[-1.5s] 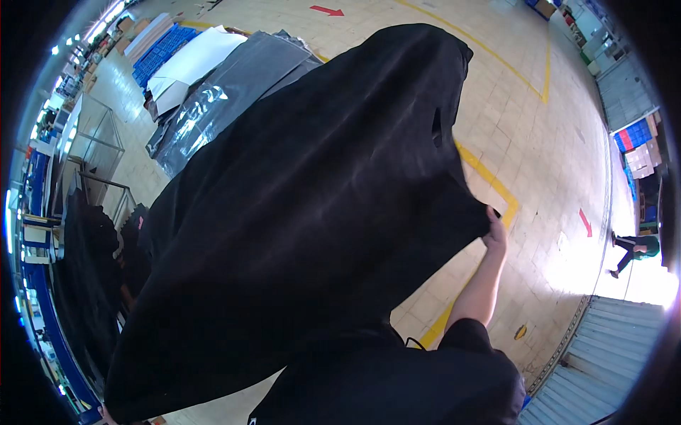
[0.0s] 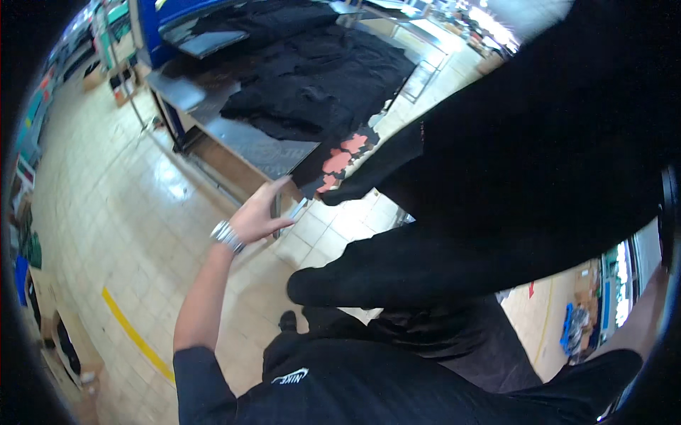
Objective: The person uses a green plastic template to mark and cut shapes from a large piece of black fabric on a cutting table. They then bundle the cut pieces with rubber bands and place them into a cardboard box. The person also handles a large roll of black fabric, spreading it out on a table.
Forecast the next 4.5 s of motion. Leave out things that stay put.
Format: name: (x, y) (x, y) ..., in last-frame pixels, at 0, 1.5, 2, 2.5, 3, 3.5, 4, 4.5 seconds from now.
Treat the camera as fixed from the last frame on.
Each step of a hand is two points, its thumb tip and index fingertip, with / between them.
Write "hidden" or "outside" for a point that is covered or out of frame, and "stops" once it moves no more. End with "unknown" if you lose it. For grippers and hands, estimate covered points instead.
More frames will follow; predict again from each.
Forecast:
large black fabric sheet: (521, 181) (501, 146) (505, 72) (386, 1) (356, 50) (392, 42) (361, 42) (325, 78)
left hand: (295, 226)/(290, 181) (453, 78)/(459, 78) (420, 28)/(420, 23) outside (298, 142)/(280, 141) (363, 126)/(338, 124) outside (350, 201)/(345, 211)
right hand: (655, 175)/(656, 178) (491, 213)/(490, 215) (550, 117)/(549, 114) (486, 22)/(486, 18) (430, 48)/(429, 48) (453, 44)/(450, 43) (415, 19)/(416, 20) (374, 64)/(372, 59)

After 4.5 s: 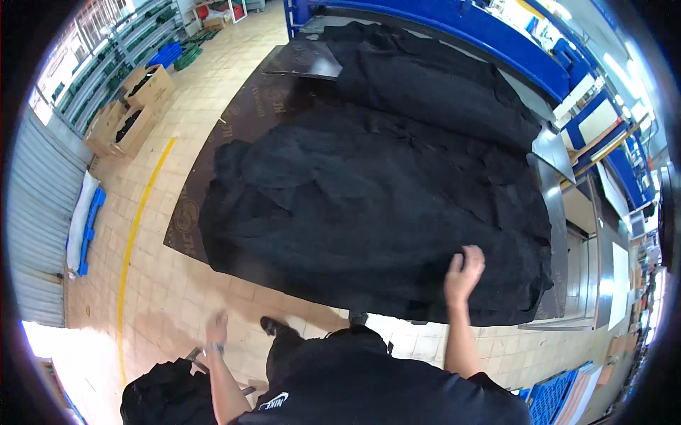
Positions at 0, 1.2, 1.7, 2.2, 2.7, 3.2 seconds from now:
left hand: (225, 316)/(222, 315) (135, 280)/(138, 283) (141, 165)/(143, 168) (181, 102)/(183, 106) (217, 61)/(218, 63) (266, 30)/(262, 34)
right hand: (457, 256)/(464, 248) (206, 146)/(214, 145) (204, 204)/(206, 212) (228, 111)/(233, 118) (255, 54)/(262, 58) (289, 52)/(293, 56)

